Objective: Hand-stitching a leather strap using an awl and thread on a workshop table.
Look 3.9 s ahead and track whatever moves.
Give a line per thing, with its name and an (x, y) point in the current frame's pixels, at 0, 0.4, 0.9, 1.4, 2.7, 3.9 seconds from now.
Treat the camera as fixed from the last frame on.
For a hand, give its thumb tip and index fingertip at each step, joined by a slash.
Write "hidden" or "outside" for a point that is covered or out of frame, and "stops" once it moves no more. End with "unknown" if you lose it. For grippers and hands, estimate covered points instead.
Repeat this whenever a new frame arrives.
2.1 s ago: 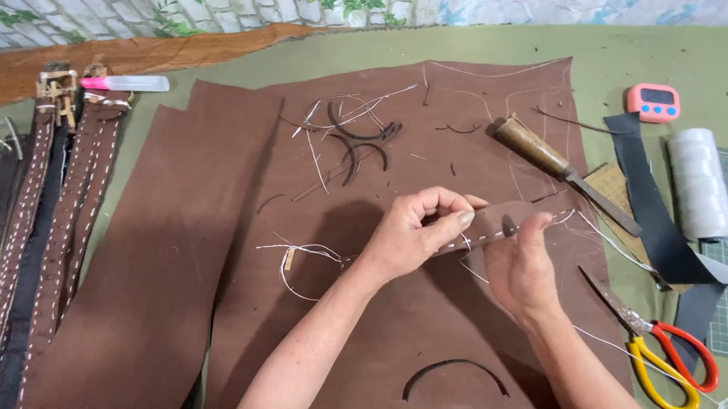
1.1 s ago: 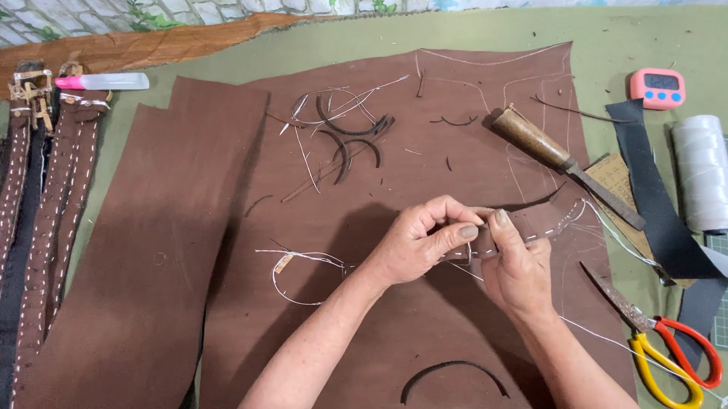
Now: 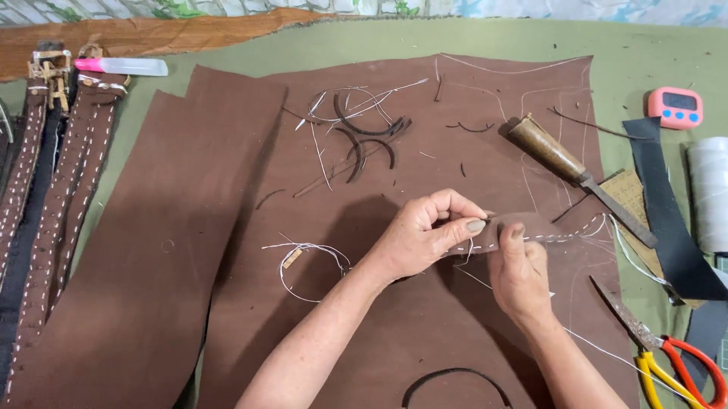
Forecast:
long white stitching thread: (475, 278) (480, 281) (480, 263) (480, 256) (534, 206) (510, 198)
right hand: (518, 218)/(496, 264) (508, 260)/(505, 262) (471, 281)/(465, 273) (454, 270)/(452, 287) (552, 207)/(537, 221) (523, 176)/(521, 198)

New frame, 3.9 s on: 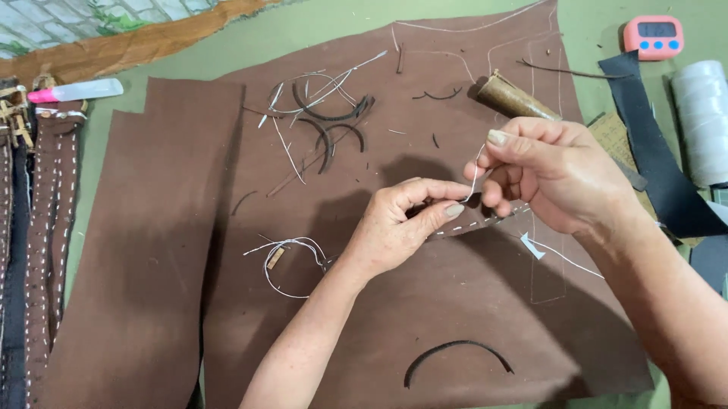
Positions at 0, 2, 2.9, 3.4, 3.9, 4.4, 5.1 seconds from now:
brown and black stitched leather strap: (469, 214) (462, 208) (417, 173) (422, 183) (432, 190) (435, 194) (438, 199)
wooden-handled awl: hidden hidden (444, 199) (450, 216) (456, 224) (463, 228) (463, 236)
long white stitching thread: (478, 165) hidden (510, 173) (514, 186) (523, 191) (530, 199) (527, 203)
left hand: (455, 208)/(467, 190) (452, 208)/(449, 210) (406, 166)/(407, 171) (414, 171)/(416, 176) (421, 176)/(423, 181) (426, 181)/(428, 187) (428, 183)/(429, 190)

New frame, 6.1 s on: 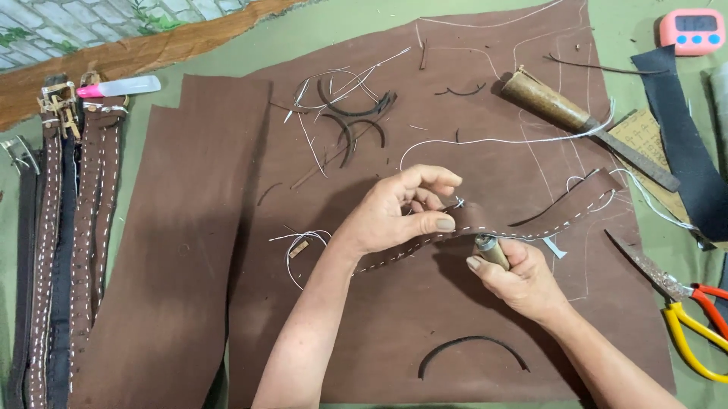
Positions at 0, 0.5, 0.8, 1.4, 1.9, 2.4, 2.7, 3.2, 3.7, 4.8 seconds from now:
brown and black stitched leather strap: (469, 218) (464, 221) (464, 221) (463, 220) (465, 213) (466, 206) (470, 213) (476, 204) (477, 200) (463, 216)
left hand: (452, 226)/(454, 179) (453, 210)/(463, 193) (454, 203)/(468, 186) (448, 198)/(457, 193) (452, 199)/(458, 195) (450, 196)/(456, 194) (453, 204)/(458, 202) (464, 202)/(468, 193) (460, 196)/(466, 191) (453, 184)/(458, 182)
right hand: (473, 261)/(483, 273) (469, 264)/(484, 276) (468, 264)/(482, 278) (469, 264)/(484, 279) (469, 260)/(487, 278) (475, 251)/(470, 254) (479, 249)/(466, 252) (486, 243)/(474, 245) (486, 238)/(475, 242) (471, 252)/(470, 265)

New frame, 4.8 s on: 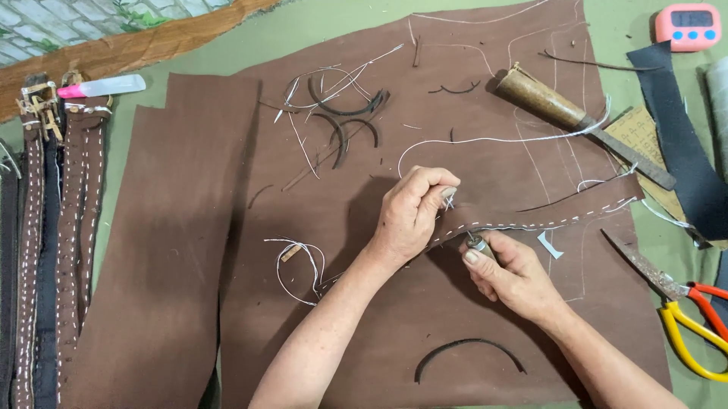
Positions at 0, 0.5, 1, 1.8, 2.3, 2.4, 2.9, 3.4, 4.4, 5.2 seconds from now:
brown and black stitched leather strap: (458, 217) (457, 220) (471, 205) (465, 203) (468, 202) (468, 201) (462, 209) (444, 235) (474, 201) (463, 205)
wooden-handled awl: (478, 247) (477, 249) (487, 238) (483, 239) (485, 238) (485, 237) (479, 241) (471, 260) (489, 237) (481, 242)
left hand: (448, 184)/(453, 182) (446, 183)/(452, 179) (437, 200)/(443, 194) (431, 180)/(430, 157) (442, 197)/(449, 192) (444, 198)/(449, 193) (449, 192)/(455, 191) (433, 188)/(434, 187) (449, 200)/(444, 212) (446, 189)/(452, 194)
right hand: (467, 253)/(466, 266) (466, 256)/(464, 266) (478, 240)/(470, 251) (471, 242)/(471, 261) (474, 240)/(473, 255) (475, 240)/(474, 252) (464, 246)/(469, 263) (455, 267)/(465, 269) (478, 239)/(473, 251) (466, 248)/(466, 253)

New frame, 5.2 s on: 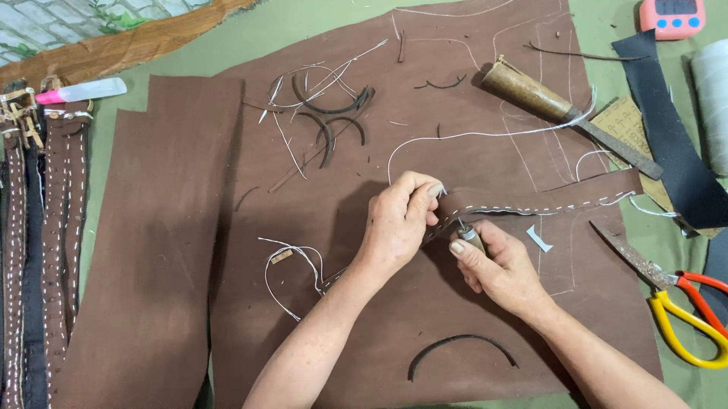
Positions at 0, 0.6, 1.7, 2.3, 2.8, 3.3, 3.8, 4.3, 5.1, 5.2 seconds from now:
brown and black stitched leather strap: (450, 201) (451, 193) (441, 173) (439, 175) (432, 171) stops
left hand: (433, 186)/(439, 190) (464, 209)/(444, 179) (436, 180)/(423, 194) (437, 187)/(444, 164) (433, 190)/(448, 176) (432, 191)/(446, 176) (424, 190)/(443, 174) (423, 186)/(440, 169) stops
right hand: (456, 245)/(455, 249) (454, 233)/(458, 247) (453, 245)/(456, 256) (478, 230)/(459, 239) (461, 245)/(469, 222) (463, 246)/(471, 222) (474, 237)/(468, 242) (475, 243)/(471, 249) (468, 245)/(478, 222) (468, 246)/(478, 223)

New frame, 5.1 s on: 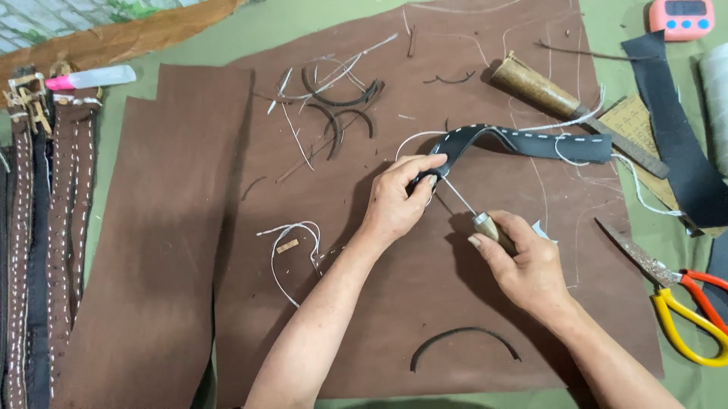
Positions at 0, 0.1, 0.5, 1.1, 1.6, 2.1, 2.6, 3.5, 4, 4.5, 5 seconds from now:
brown and black stitched leather strap: (438, 166) (438, 167) (436, 167) (429, 161) (435, 163) (435, 163) (434, 164) (425, 161) (421, 158) (417, 153) (421, 147)
wooden-handled awl: (485, 225) (485, 228) (479, 218) (481, 214) (481, 216) (478, 216) (475, 214) (479, 218) (485, 218) (469, 177) (447, 170)
long white stitching thread: (478, 125) (478, 125) (478, 125) (470, 118) (475, 119) (475, 119) (474, 119) (470, 131) (469, 131) (462, 121) (471, 120)
left hand: (431, 179)/(444, 159) (432, 179)/(445, 159) (432, 182)/(438, 157) (429, 176)/(429, 150) (431, 178)/(432, 152) (430, 178)/(432, 152) (430, 178)/(434, 153) (420, 173)/(426, 150) (417, 170)/(423, 147) stops
right hand: (473, 241)/(483, 218) (473, 242)/(484, 219) (468, 225)/(481, 200) (468, 226)/(483, 197) (476, 225)/(478, 206) (467, 228)/(482, 204) (469, 222)/(471, 207) (469, 229)/(480, 208) (477, 228)/(486, 212) (447, 188)/(467, 171) (432, 170)/(438, 160)

